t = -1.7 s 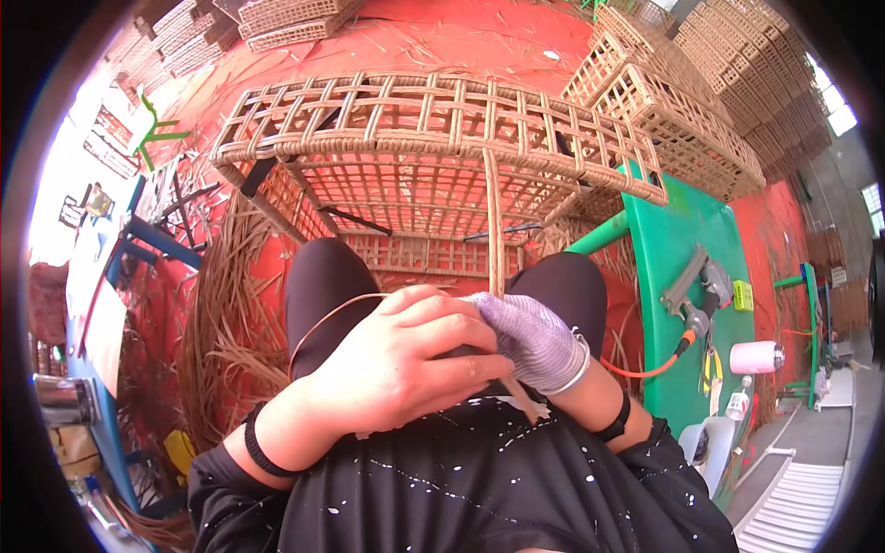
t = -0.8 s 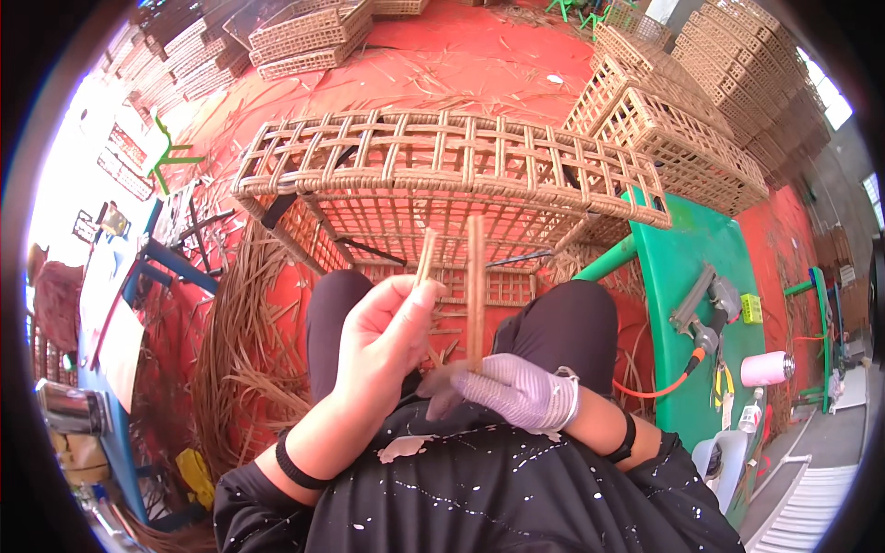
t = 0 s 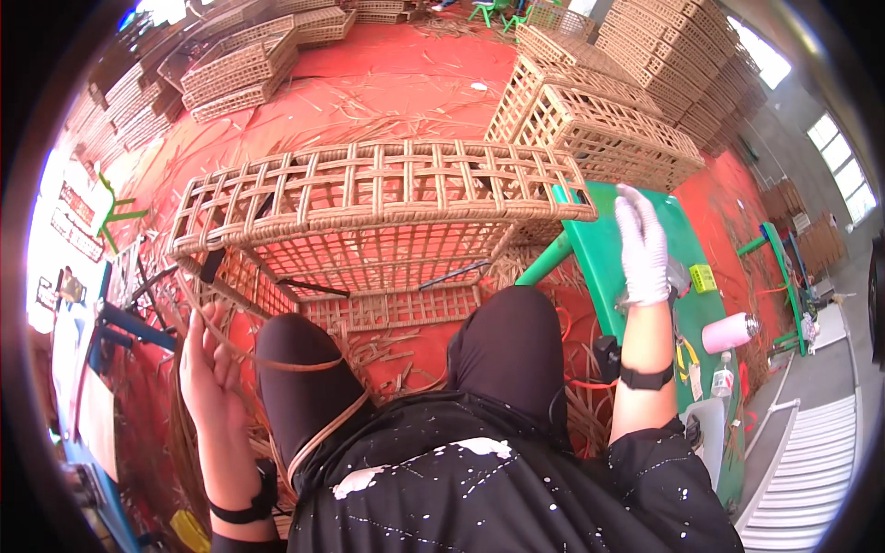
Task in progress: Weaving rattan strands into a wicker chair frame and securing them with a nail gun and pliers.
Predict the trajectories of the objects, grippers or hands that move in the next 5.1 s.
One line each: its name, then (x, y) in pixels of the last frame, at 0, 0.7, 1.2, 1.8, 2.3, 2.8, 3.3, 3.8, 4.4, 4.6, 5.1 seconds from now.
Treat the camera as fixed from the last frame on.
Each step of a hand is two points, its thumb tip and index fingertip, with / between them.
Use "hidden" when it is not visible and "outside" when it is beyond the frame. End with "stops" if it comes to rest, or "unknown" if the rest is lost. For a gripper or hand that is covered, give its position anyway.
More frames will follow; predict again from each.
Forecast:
woven wicker chair frame: (380, 214) (356, 236) (320, 294) (328, 275) (330, 317) (306, 308) (314, 362) (321, 366) (322, 367) (324, 366) (320, 360)
long rattan strand: (270, 364) (249, 313) (215, 418) (334, 391) (357, 349) (364, 332) (381, 335) (391, 338) (389, 332) (388, 331) (404, 328)
left hand: (190, 320)/(208, 310) (189, 264)/(206, 249) (156, 364)/(166, 344) (320, 393)/(340, 398) (363, 324)/(376, 324) (365, 319)/(378, 308) (388, 357)/(386, 332) (378, 379)/(374, 369) (375, 361)/(382, 370) (371, 354)/(383, 362) (401, 375)/(394, 346)
right hand: (617, 204)/(621, 187) (559, 228)/(579, 211) (551, 287)/(551, 259) (554, 270)/(553, 248) (580, 318)/(581, 295) (402, 302)/(392, 255) (404, 304)/(405, 284) (412, 314)/(395, 282) (412, 317)/(391, 285) (414, 318)/(394, 285) (401, 323)/(412, 284)

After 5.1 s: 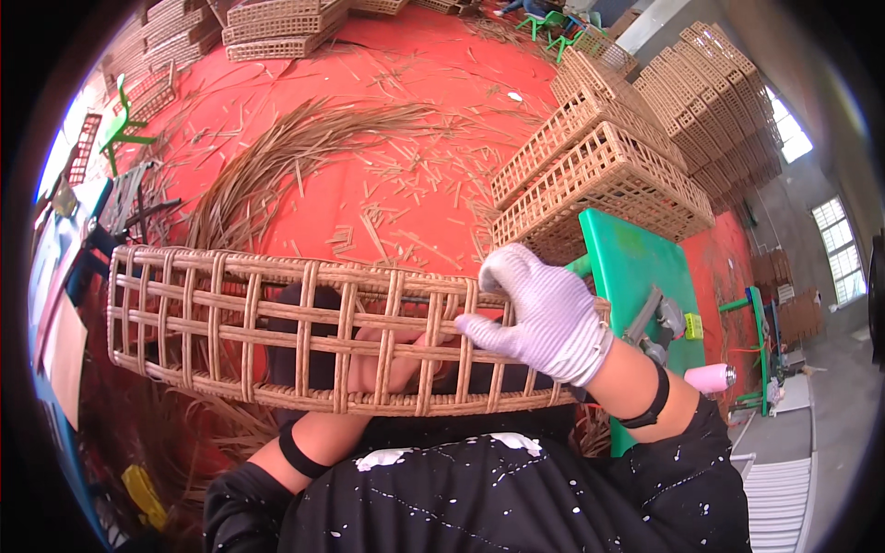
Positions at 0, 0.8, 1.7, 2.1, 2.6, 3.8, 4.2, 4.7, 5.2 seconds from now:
woven wicker chair frame: (353, 335) (331, 327) (331, 336) (389, 352) (387, 350) (448, 364) (454, 367) (460, 369) (413, 353)
long rattan strand: (445, 318) (454, 317) (452, 319) hidden hidden (418, 328) (389, 319) (400, 307) (456, 319)
left hand: (434, 364)/(430, 333) (428, 338)/(434, 330) (431, 353)/(431, 342) (419, 342)/(412, 324) (381, 383)/(372, 366) (404, 335)/(433, 307) (387, 319)/(411, 301) (400, 318)/(414, 302) (449, 336)/(437, 336)
right hand: (475, 315)/(496, 280) (476, 305)/(489, 273) (480, 315)/(469, 274) (455, 310)/(473, 274) (471, 308)/(470, 286) (474, 307)/(473, 301) (483, 316)/(482, 313) (481, 314)/(475, 312) (485, 310)/(470, 287)

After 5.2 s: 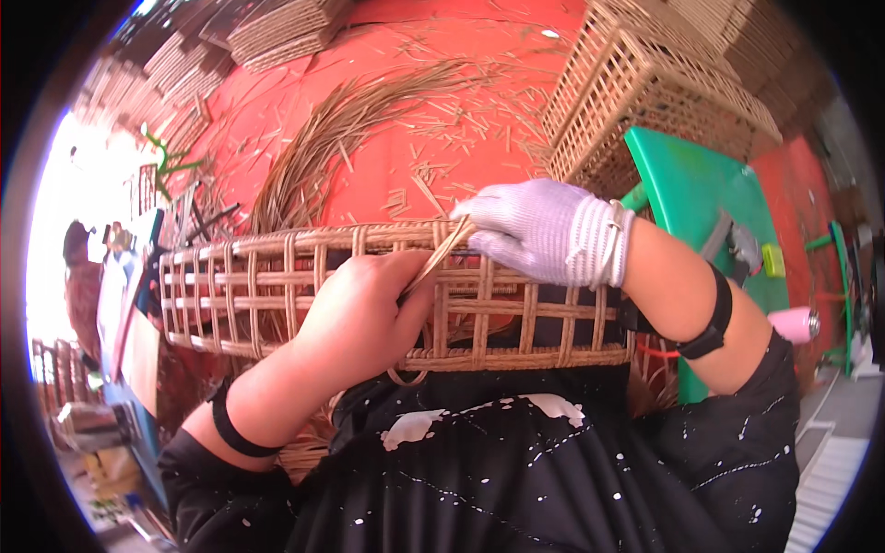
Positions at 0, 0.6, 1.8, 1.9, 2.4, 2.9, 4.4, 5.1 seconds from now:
woven wicker chair frame: (401, 297) (351, 293) (365, 276) (356, 281) (361, 288) (377, 284) (369, 280) (364, 278)
long rattan strand: (440, 257) (419, 355) (378, 358) (379, 378) hidden hidden (448, 246) (440, 244)
left hand: (430, 275)/(424, 277) (451, 382)/(426, 383) (368, 387)/(385, 393) (368, 403)/(378, 407) (420, 321)/(433, 312) (442, 308)/(453, 308) (434, 271)/(450, 291) (435, 261)/(459, 286)
right hand: (479, 245)/(467, 223) (470, 286)/(458, 219) (468, 293)/(467, 232) (471, 289)/(481, 204) (463, 301)/(473, 220) (507, 251)/(494, 221) (457, 236)/(454, 203) (466, 231)/(461, 201)

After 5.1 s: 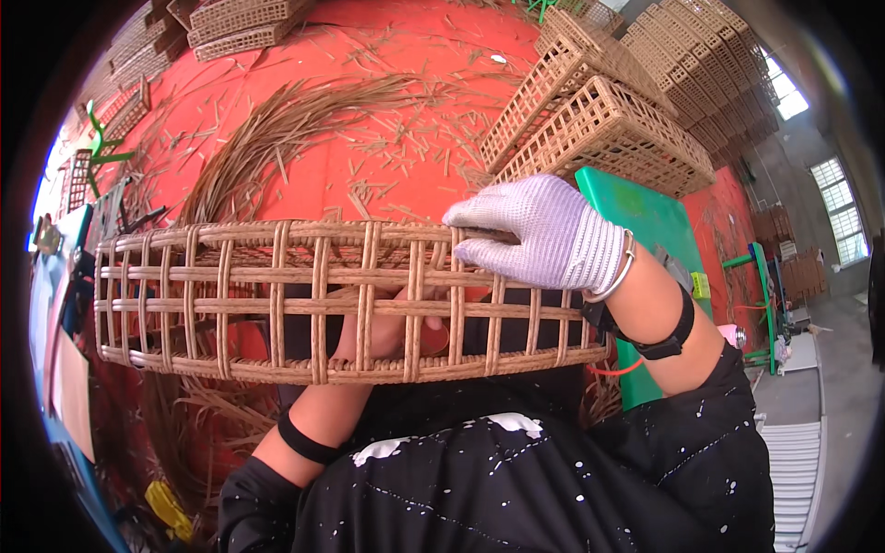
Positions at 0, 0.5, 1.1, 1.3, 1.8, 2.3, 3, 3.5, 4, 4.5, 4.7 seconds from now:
woven wicker chair frame: (348, 300) (347, 310) (323, 307) (331, 280) (345, 279) (350, 275) (380, 211) (420, 200) (403, 221) (404, 223) (416, 216)
long rattan strand: (436, 265) (438, 270) hidden hidden hidden hidden (374, 393) (338, 354) (335, 368) (343, 369) (346, 374)
gray pneumatic nail gun: (680, 274) (680, 274) (680, 274) (680, 274) (680, 274) (680, 274) (680, 274) (680, 274) (680, 274) (656, 284) (656, 278)
left hand: (432, 283)/(453, 310) (432, 281)/(456, 273) (436, 269)/(462, 268) (431, 252)/(448, 250) (404, 240)/(421, 243) (404, 237)/(421, 246) (209, 168)/(227, 173) (305, 112)/(291, 120) (302, 120)/(288, 126) (303, 118)/(285, 130) (310, 119)/(293, 128)
right hand: (469, 253)/(462, 223) (470, 256)/(459, 223) (452, 258)/(443, 223) (453, 250)/(450, 218) (462, 253)/(459, 214) (489, 260)/(482, 203) (496, 282)/(498, 251) (487, 241)/(487, 212) (686, 263)/(682, 262) (659, 287)/(658, 293) (662, 279)/(656, 285)

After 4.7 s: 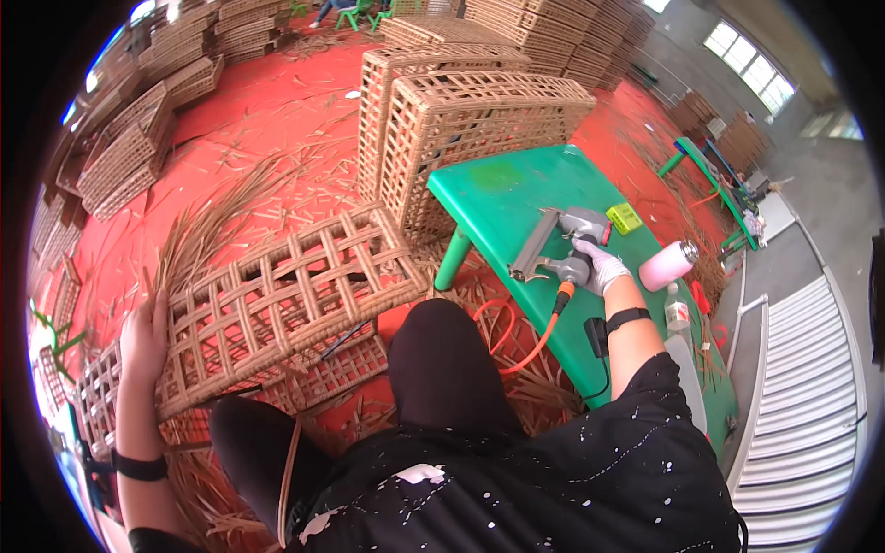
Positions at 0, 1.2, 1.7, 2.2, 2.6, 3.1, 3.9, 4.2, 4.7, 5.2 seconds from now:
woven wicker chair frame: (283, 321) (210, 345) (208, 343) (207, 342) (208, 339) (209, 337) (214, 336) (215, 334) (237, 337) (250, 325)
long rattan strand: (289, 477) (287, 508) (294, 507) (295, 508) (299, 507) (301, 506) (303, 503) (292, 498) (292, 477) (290, 470)
gray pneumatic nail gun: (564, 246) (177, 371) (172, 373) (170, 372) (163, 377) (163, 381) (177, 361) (191, 358) hidden (620, 252)
left hand: (161, 296)/(159, 302) (185, 286)/(187, 302) (192, 303)/(199, 296) (190, 303)/(197, 297) (194, 300)/(199, 291) (196, 302)/(200, 288) (194, 299)/(199, 289) (186, 277)/(191, 292) (179, 288)/(178, 305) (158, 251)/(179, 253)
right hand: (575, 240)/(575, 247) (239, 272)/(260, 261) (226, 290)/(252, 274) (223, 294)/(247, 276) (213, 294)/(236, 278) (205, 289)/(225, 276) (223, 281)/(242, 274) (254, 268)/(278, 264) (724, 112)/(726, 111) (638, 248)/(628, 255)

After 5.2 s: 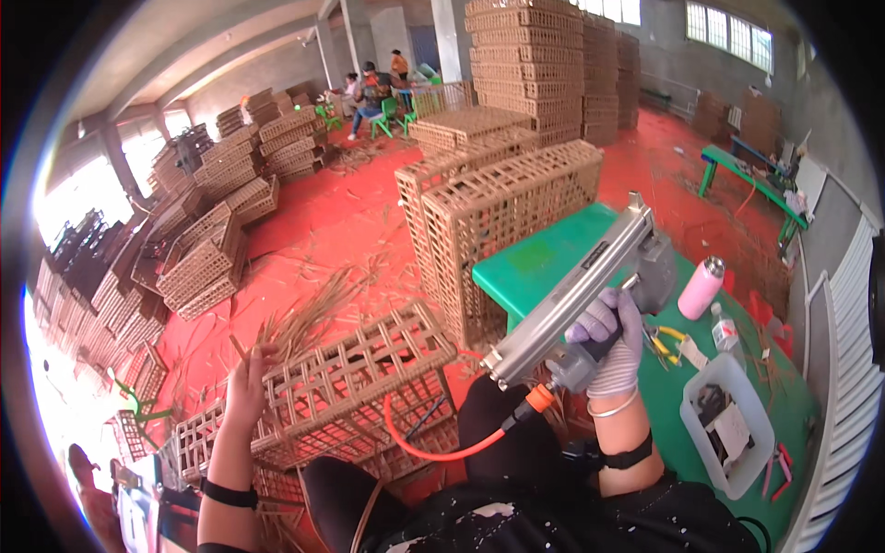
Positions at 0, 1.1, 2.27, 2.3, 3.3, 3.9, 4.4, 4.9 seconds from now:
long rattan strand: (365, 514) (469, 409) (374, 473) (376, 471) (360, 500) (366, 497) (368, 491) (398, 479)
gray pneumatic nail gun: (588, 304) (514, 375) (502, 422) (499, 422) (492, 481) (493, 477) (491, 476) (504, 480)
left hand: (256, 350)/(272, 352) (509, 463)/(512, 418) (493, 474)/(494, 447) (488, 476)/(489, 455) (454, 514)/(460, 496) (461, 511)/(466, 492) (447, 493)/(464, 495) (475, 483)/(493, 470)
right hand: (624, 292)/(614, 301) (541, 352)/(533, 368) (534, 411)/(500, 389) (530, 422)/(494, 397) (526, 503)/(529, 499) (515, 519)/(487, 474) (514, 523)/(484, 478) (713, 355)/(715, 362)

